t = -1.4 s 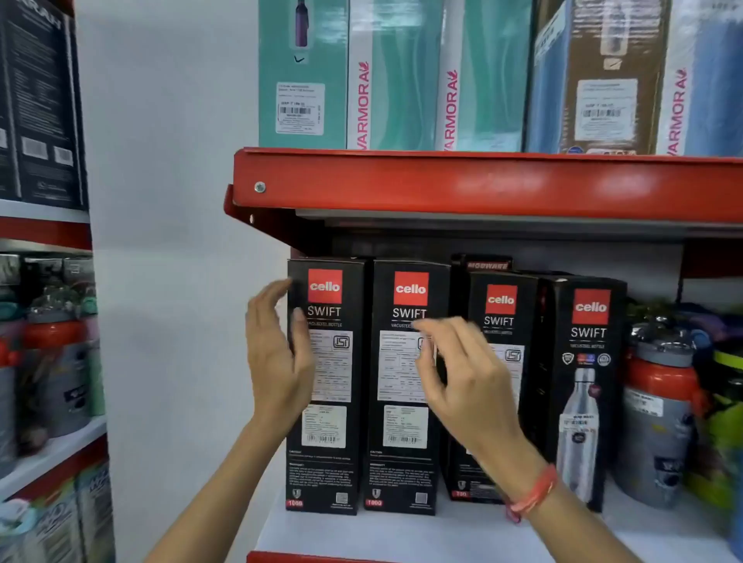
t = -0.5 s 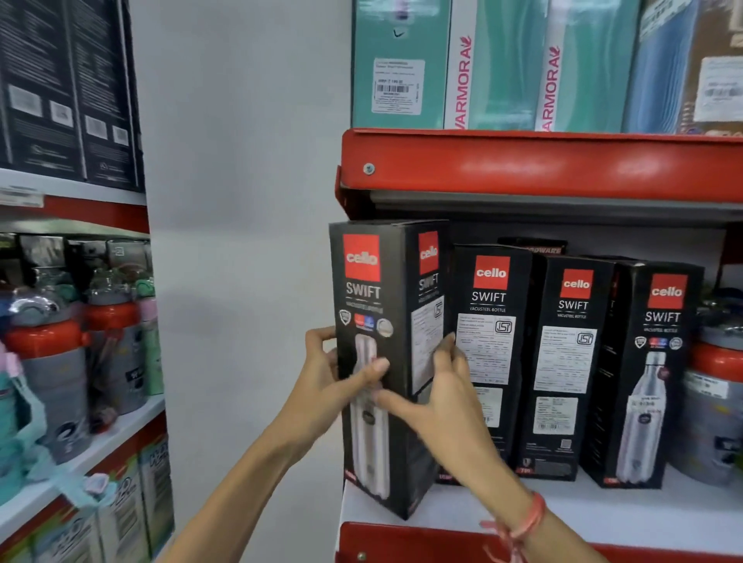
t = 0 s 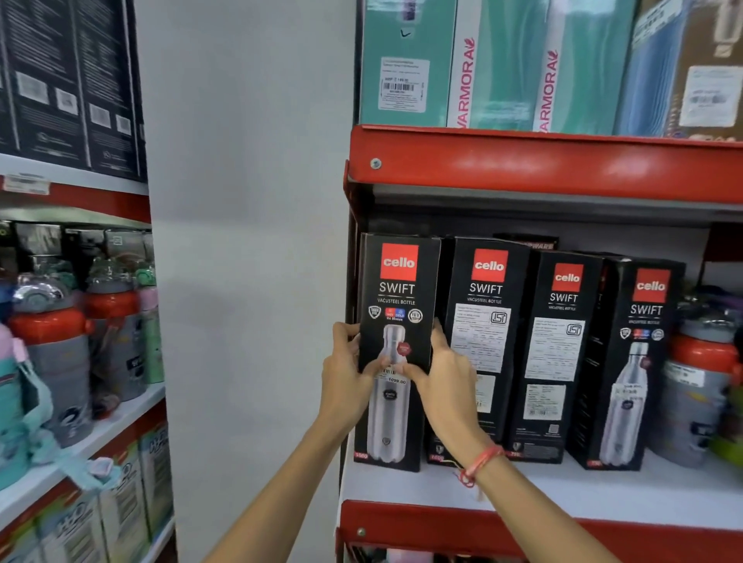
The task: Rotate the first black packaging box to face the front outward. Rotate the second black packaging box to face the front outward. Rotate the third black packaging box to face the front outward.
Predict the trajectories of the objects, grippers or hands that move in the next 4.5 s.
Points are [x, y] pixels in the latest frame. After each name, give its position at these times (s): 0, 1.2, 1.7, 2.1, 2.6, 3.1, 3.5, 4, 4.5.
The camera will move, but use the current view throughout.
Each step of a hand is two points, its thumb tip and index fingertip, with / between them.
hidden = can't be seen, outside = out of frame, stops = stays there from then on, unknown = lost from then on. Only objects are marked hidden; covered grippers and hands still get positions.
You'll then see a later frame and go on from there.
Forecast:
black Cello Swift bottle box: [479, 352] [509, 368] [494, 357] [486, 350] stops
smaller black Cello Swift bottle box: [554, 356] [554, 356] [554, 356] [554, 356] [554, 356] [587, 369] [569, 361] [559, 357] [563, 355]
left hand: [383, 357]/[363, 338] [507, 370]/[459, 314] [499, 364]/[457, 301] [477, 355]/[445, 300] [499, 354]/[483, 317] [607, 406]/[552, 320] [588, 390]/[547, 314] [554, 374]/[544, 317] [501, 370]/[489, 339]
right hand: [394, 361]/[438, 313] [509, 390]/[573, 302] [507, 360]/[534, 274] [504, 342]/[529, 285] [521, 357]/[587, 304] [619, 391]/[680, 300] [597, 371]/[627, 288] [581, 356]/[615, 291] [544, 361]/[541, 335]

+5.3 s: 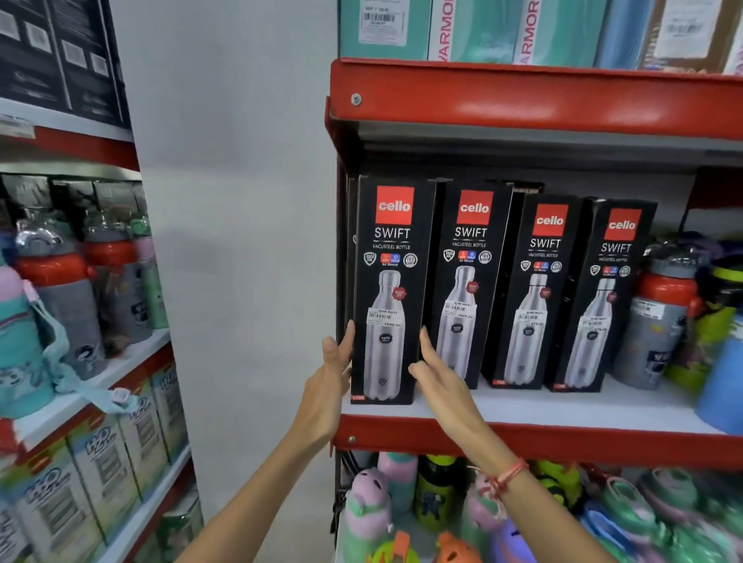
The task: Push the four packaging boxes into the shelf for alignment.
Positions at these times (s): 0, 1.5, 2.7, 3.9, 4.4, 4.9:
black Cello Swift bottle box: [467, 284] [467, 284] [486, 298] [488, 304] stops
smaller black Cello Swift bottle box: [535, 291] [535, 291] [535, 291] [558, 305] [584, 316] [593, 317]
left hand: [329, 339]/[354, 316] [456, 330]/[431, 333] [442, 373]/[438, 376] [569, 358]/[516, 359] [588, 385]/[521, 377] [645, 360]/[635, 354]
right hand: [413, 359]/[422, 324] [499, 331]/[487, 329] [546, 379]/[505, 366] [620, 354]/[573, 375] [654, 384]/[595, 402] [673, 351]/[624, 358]

